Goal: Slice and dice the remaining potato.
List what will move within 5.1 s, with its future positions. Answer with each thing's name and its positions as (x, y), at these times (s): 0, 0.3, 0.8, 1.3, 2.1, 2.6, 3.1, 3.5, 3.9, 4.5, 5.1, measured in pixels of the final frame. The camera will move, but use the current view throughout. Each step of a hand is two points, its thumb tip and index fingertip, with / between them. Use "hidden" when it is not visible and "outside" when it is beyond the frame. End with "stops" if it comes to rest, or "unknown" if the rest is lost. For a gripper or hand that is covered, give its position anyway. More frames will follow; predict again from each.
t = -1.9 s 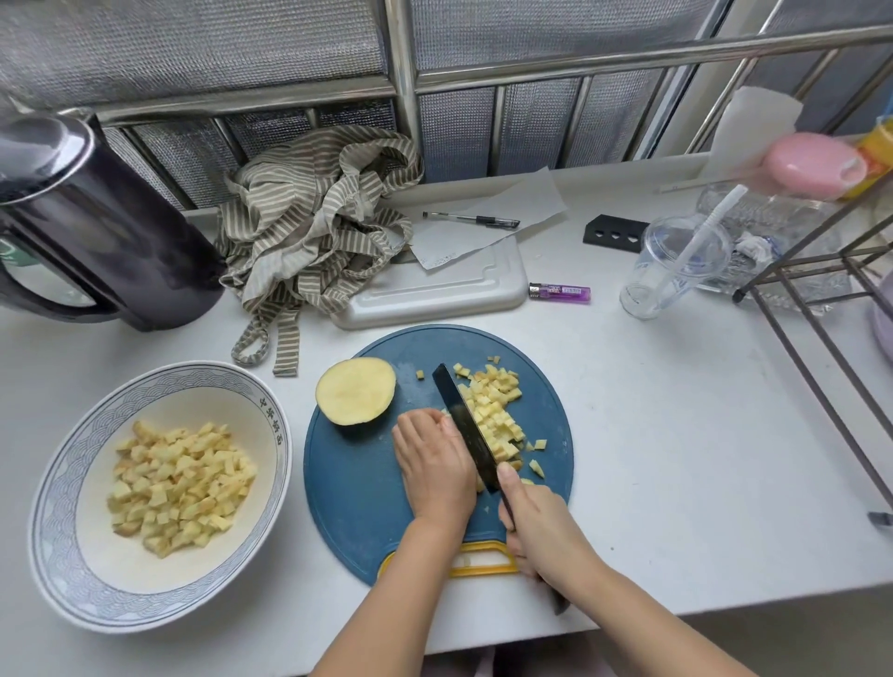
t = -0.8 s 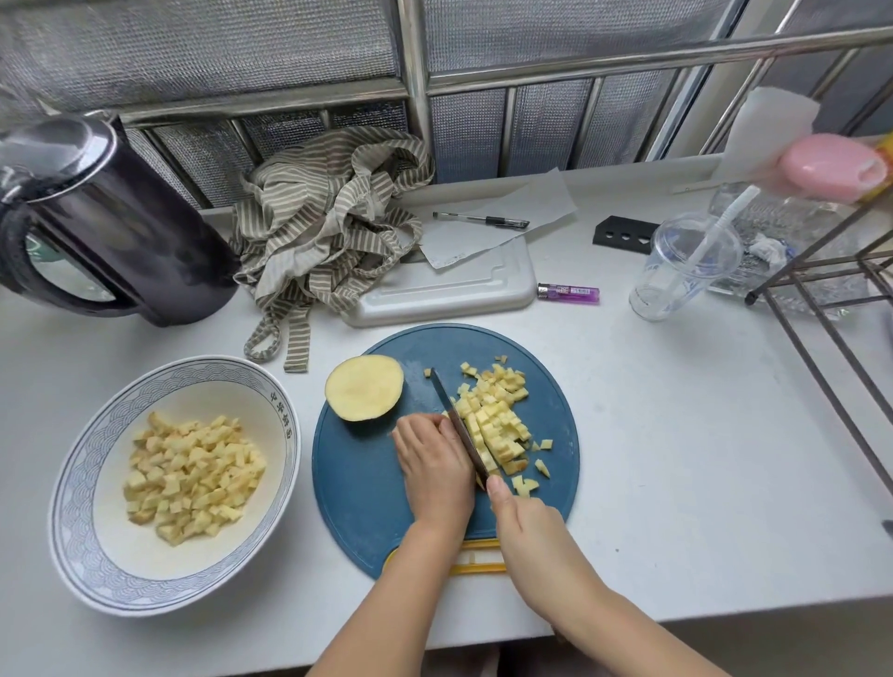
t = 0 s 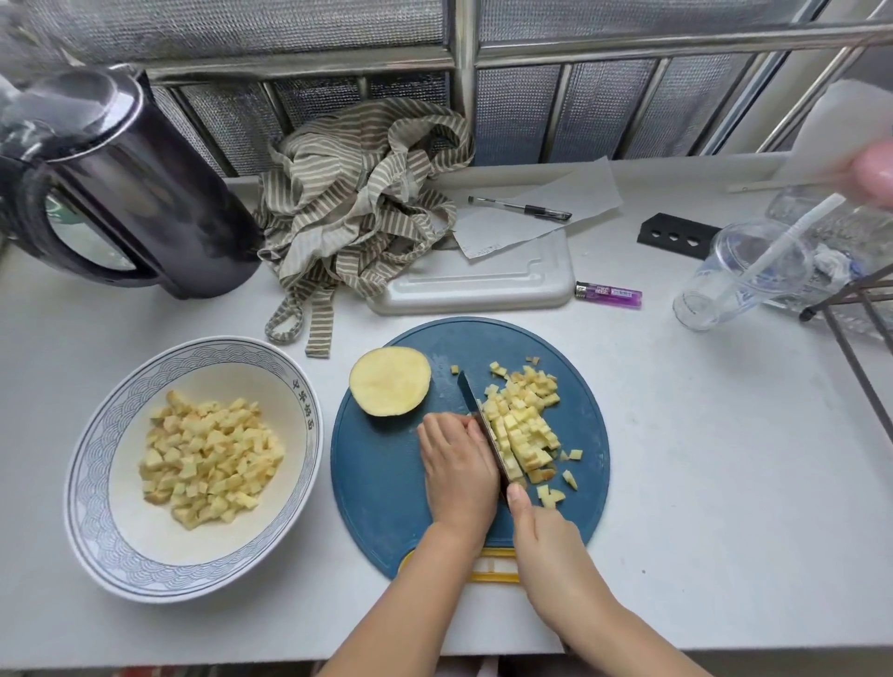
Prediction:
black kitchen knife: (495, 454) (497, 454) (520, 479) (497, 479) (492, 466) (482, 459) (503, 481) (507, 480) (536, 475) (526, 496) (507, 486)
left hand: (464, 421)/(465, 432) (465, 420)/(467, 430) (462, 418)/(469, 423) (455, 422)/(458, 429) (452, 425)/(454, 434) (451, 424)/(456, 436) (453, 420)/(458, 435) (443, 427)/(456, 426) (501, 524)/(490, 501) (480, 500)/(471, 491) (480, 467)/(473, 461)
right hand: (516, 478)/(518, 547) (515, 479)/(522, 548) (537, 491)/(550, 568) (515, 502)/(521, 569) (512, 477)/(525, 551) (499, 479)/(505, 544) (516, 475)/(534, 539) (522, 476)/(538, 537) (552, 473)/(559, 538) (543, 502)/(560, 572) (525, 499)/(541, 568)

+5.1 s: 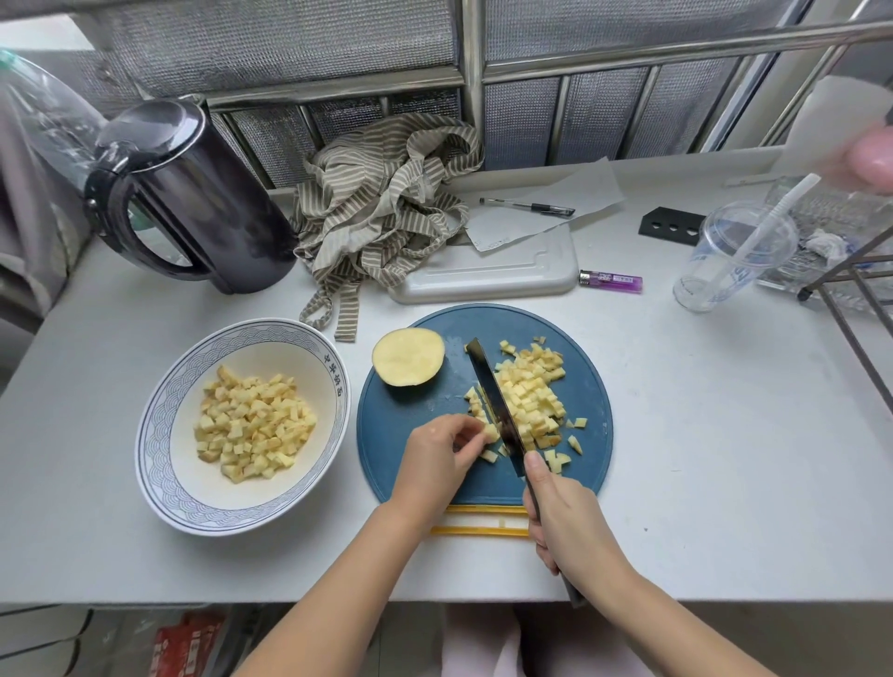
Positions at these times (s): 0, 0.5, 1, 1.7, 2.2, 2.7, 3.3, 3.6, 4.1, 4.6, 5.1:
black kitchen knife: (512, 441) (516, 445) (494, 441) (487, 433) (486, 433) (489, 432) (487, 432) (489, 428) (497, 431) (510, 431) (486, 464)
left hand: (490, 432)/(483, 427) (497, 454)/(472, 425) (467, 428)/(443, 408) (459, 396)/(450, 394) (466, 400)/(460, 400) (467, 400)/(463, 404) (464, 400)/(463, 408) (466, 401)/(465, 408) (447, 406)/(455, 410) (481, 446)/(472, 442) (459, 450)/(450, 452)
right hand: (528, 452)/(544, 512) (532, 454)/(544, 517) (509, 459)/(524, 520) (499, 462)/(510, 516) (499, 462)/(508, 515) (502, 456)/(512, 514) (500, 458)/(503, 508) (499, 451)/(503, 506) (512, 430)/(522, 490) (522, 436)/(534, 497) (508, 466)/(533, 525)

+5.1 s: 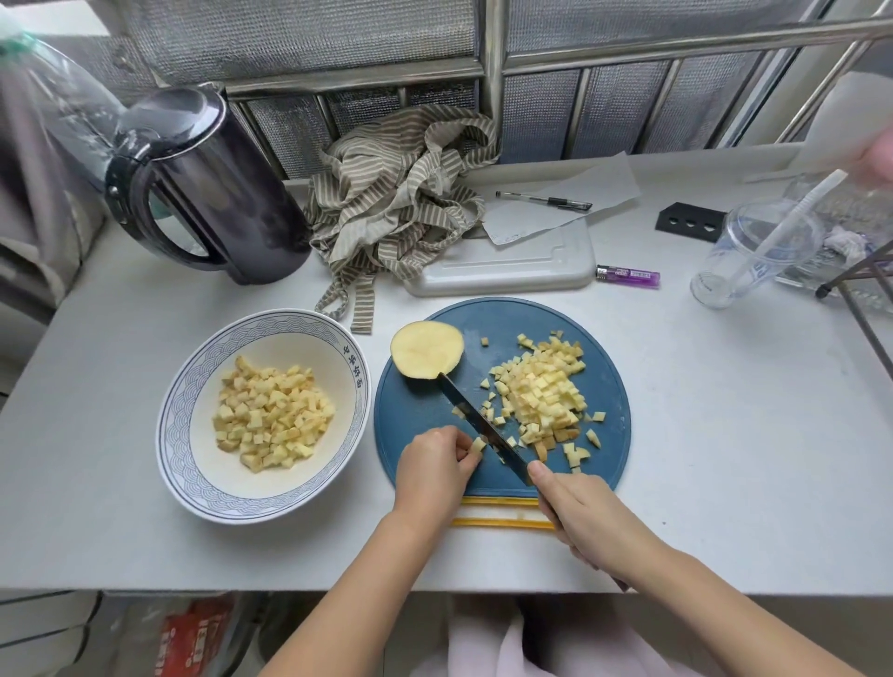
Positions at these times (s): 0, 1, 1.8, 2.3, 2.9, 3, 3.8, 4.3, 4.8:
black kitchen knife: (508, 455) (491, 460) (496, 445) (566, 402) (592, 404) (592, 406) (586, 439) (589, 459) (577, 418)
pile of diced potato: (541, 391) (541, 391) (541, 391) (541, 391) (541, 391) (541, 391) (541, 391) (541, 391) (539, 366)
left hand: (478, 442)/(468, 444) (464, 446)/(451, 451) (465, 442)/(453, 447) (520, 356)/(499, 355) (521, 356)/(520, 363) (521, 357)/(515, 366) (477, 367)/(486, 366) (455, 338)/(464, 330) (461, 376)/(430, 310)
right hand: (530, 458)/(554, 516) (507, 457)/(543, 504) (514, 438)/(550, 492) (577, 390)/(595, 451) (605, 390)/(613, 455) (604, 391)/(614, 455) (597, 430)/(621, 492) (595, 438)/(657, 477) (585, 398)/(631, 437)

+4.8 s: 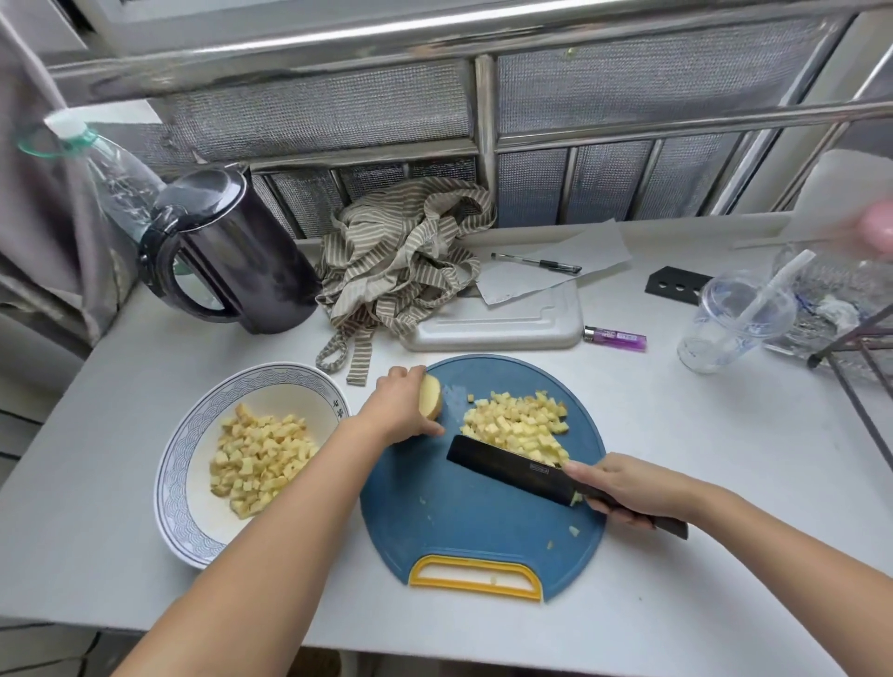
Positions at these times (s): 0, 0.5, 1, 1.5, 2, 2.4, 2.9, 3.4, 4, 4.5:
black kitchen knife: (551, 483) (587, 538) (553, 489) (506, 483) (480, 497) (474, 487) (490, 499) (488, 494) (486, 493) (481, 487)
potato half: (426, 398) (433, 433) (434, 508) (436, 467) (444, 454) (438, 455) stops
left hand: (444, 432)/(420, 366) (450, 473)/(420, 393) (450, 541)/(424, 466) (457, 485)/(403, 427) (451, 430)/(428, 413) (434, 430)/(423, 430) stops
right hand: (559, 463)/(605, 506) (588, 514)/(653, 550) (559, 471)/(607, 520) (512, 476)/(542, 525) (483, 484)/(504, 544) (485, 491)/(510, 549) (510, 510)/(526, 565) (504, 499)/(524, 562) (498, 487)/(520, 551) (490, 481)/(509, 542)

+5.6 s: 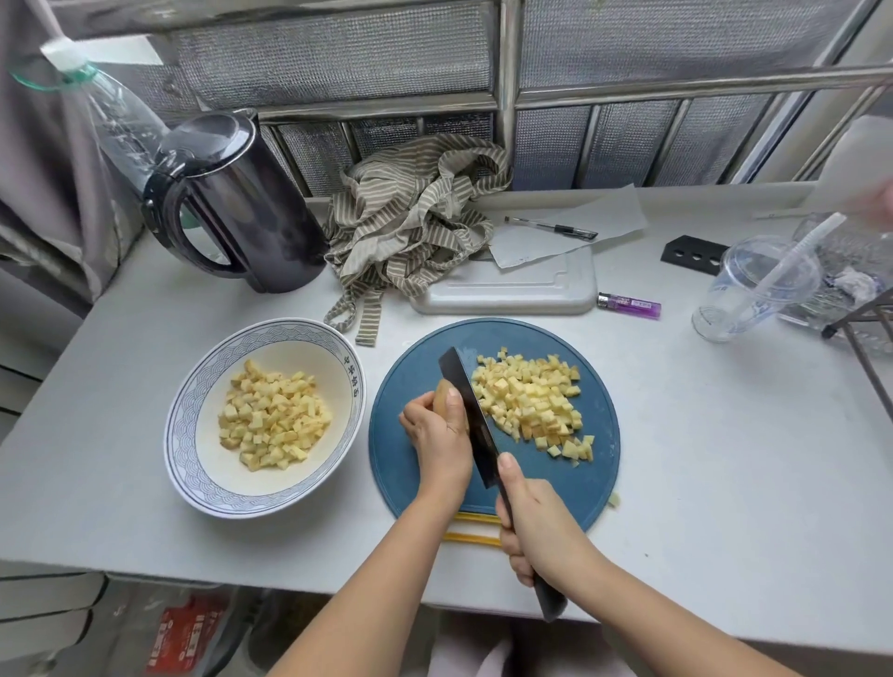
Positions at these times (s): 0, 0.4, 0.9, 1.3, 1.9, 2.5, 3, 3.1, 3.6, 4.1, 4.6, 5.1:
black kitchen knife: (487, 461) (471, 459) (470, 454) (462, 443) (485, 467) (447, 454) (442, 449) (442, 448) (454, 451) (452, 456) (444, 437) (464, 458)
potato half: (449, 406) (438, 405) (430, 401) (424, 402) (451, 403) (429, 409) (423, 410) (423, 409) (428, 410) (423, 401) (419, 410) (432, 428)
left hand: (453, 388)/(438, 396) (442, 389)/(432, 401) (444, 384)/(435, 398) (448, 387)/(437, 404) (471, 391)/(446, 401) (442, 398)/(430, 409) (441, 392)/(424, 409) (441, 392)/(422, 410) (438, 379)/(419, 402) (433, 379)/(414, 402) (439, 400)/(428, 421) (432, 412)/(433, 429)
right hand: (499, 449)/(514, 515) (479, 450)/(484, 523) (480, 439)/(481, 508) (470, 428)/(471, 496) (496, 451)/(498, 521) (457, 455)/(453, 521) (451, 446)/(451, 508) (448, 446)/(449, 509) (462, 447)/(466, 509) (461, 464)/(467, 529) (453, 439)/(460, 493) (477, 455)/(489, 513)

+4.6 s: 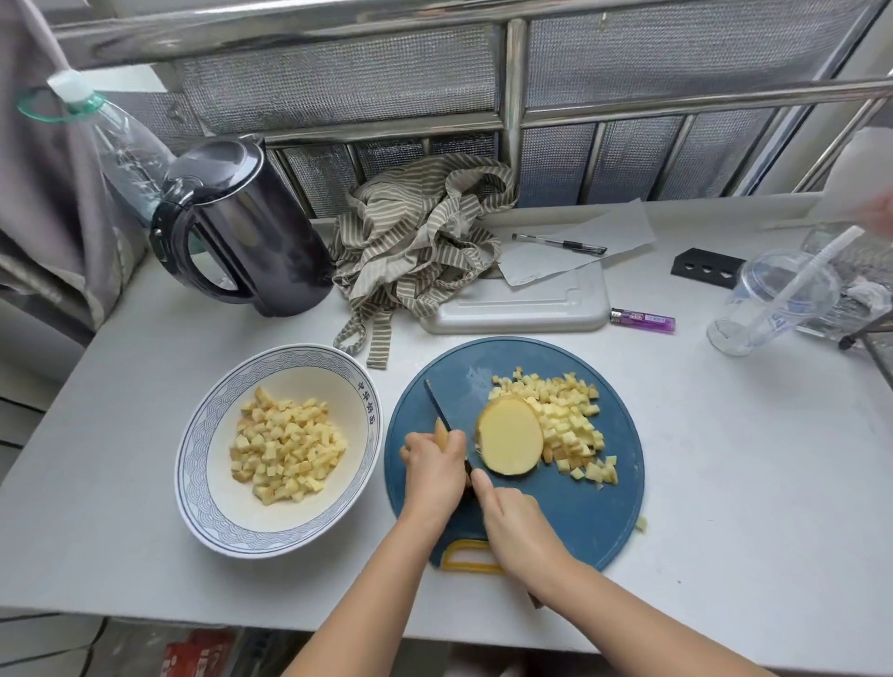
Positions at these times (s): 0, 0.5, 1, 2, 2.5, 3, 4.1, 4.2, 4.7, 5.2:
black kitchen knife: (466, 465) (489, 487) (513, 490) (507, 483) (499, 470) (590, 425) (533, 472) (526, 477) (515, 495) (532, 483)
potato half: (444, 441) (459, 461) (498, 463) (489, 452) (471, 445) (445, 430) stops
thick round potato slice: (509, 436) (509, 436) (509, 436) (509, 436) (509, 436) (514, 436) (468, 438) (471, 451) (490, 462) (493, 460)
left hand: (458, 426)/(446, 446) (451, 438)/(453, 455) (443, 446)/(453, 433) (493, 433)/(468, 420) (485, 424)/(452, 425) (510, 421)/(463, 388) (468, 461)/(448, 455) (479, 475)/(463, 475) (509, 452)/(482, 469) (510, 497)/(502, 413)
right hand: (475, 467)/(485, 524) (502, 483)/(517, 545) (519, 470)/(530, 535) (510, 467)/(524, 528) (504, 454)/(520, 518) (600, 416)/(608, 479) (542, 464)/(559, 530) (532, 471)/(549, 536) (522, 489)/(542, 550) (534, 456)/(559, 524)

